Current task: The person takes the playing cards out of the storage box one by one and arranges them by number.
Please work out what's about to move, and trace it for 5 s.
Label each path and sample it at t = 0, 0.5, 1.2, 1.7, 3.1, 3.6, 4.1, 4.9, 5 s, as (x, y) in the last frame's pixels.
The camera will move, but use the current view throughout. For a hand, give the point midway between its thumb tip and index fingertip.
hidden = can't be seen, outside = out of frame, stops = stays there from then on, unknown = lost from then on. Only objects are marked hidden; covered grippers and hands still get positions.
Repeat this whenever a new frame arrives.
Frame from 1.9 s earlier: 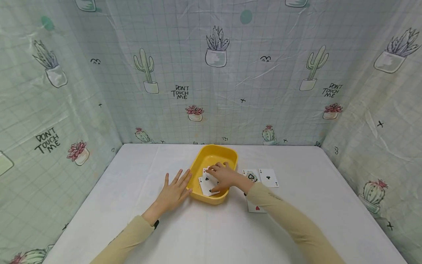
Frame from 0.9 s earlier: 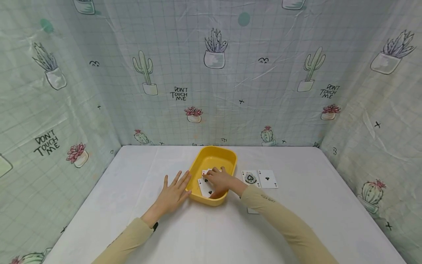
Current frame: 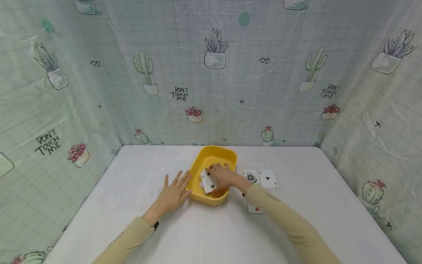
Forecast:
two of spades playing card: (210, 182) (215, 177) (229, 175) (243, 177) (268, 195) (272, 199) (274, 204) (273, 200) (273, 200)
right hand: (206, 182) (211, 178) (226, 176) (239, 178) (265, 196) (270, 200) (271, 205) (270, 201) (270, 201)

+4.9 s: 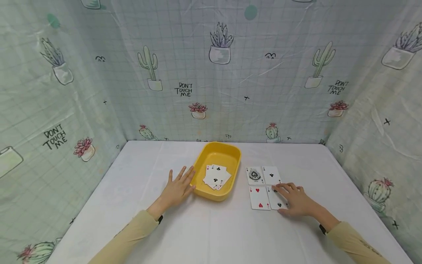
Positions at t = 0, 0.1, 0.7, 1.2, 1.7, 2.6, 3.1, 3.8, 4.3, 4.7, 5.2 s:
right hand: (274, 199) (275, 199) (274, 198) (263, 188) (243, 181) (223, 173) (216, 173) (210, 177) stops

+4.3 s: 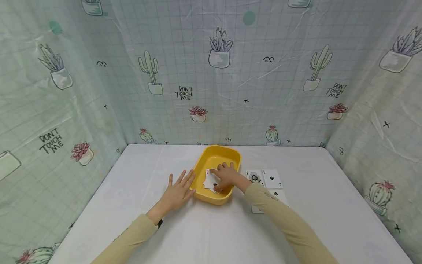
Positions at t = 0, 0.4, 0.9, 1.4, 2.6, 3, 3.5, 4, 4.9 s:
two of clubs playing card: (216, 179) (216, 179) (215, 176) (217, 171) (245, 172) (257, 176) (274, 184) (290, 191) (300, 200)
right hand: (210, 181) (209, 180) (210, 177) (211, 173) (239, 176) (251, 180) (269, 185) (286, 191) (297, 199)

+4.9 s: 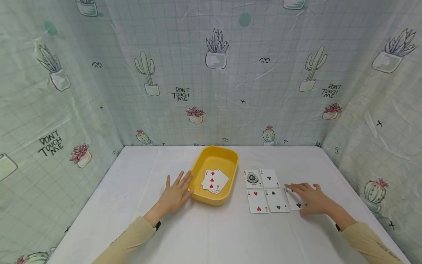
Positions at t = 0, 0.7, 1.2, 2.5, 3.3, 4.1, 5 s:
right hand: (293, 198) (292, 200) (289, 196) (242, 173) (222, 173) (208, 181) (207, 181)

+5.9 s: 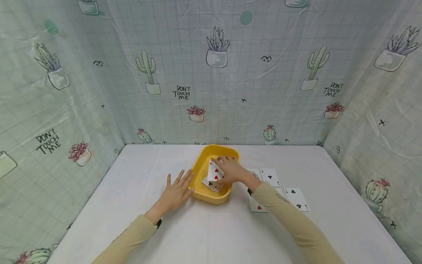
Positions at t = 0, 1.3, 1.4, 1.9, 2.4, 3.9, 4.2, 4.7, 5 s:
three of hearts playing card: (216, 171) (244, 188) (246, 191) (256, 212) (264, 226) stops
right hand: (212, 171) (241, 189) (243, 193) (252, 213) (259, 227) (258, 225) (252, 210) (241, 186) (235, 180)

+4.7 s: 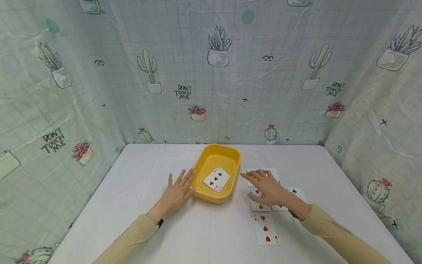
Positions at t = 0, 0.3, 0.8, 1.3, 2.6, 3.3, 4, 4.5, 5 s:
three of clubs playing card: (216, 178) (216, 178) (216, 178) (216, 178) (215, 179) (214, 176) (220, 170) (231, 170) (243, 178)
right hand: (243, 185) (237, 180) (227, 174) (216, 174) (208, 181) (209, 179) (215, 172) (227, 173) (239, 180)

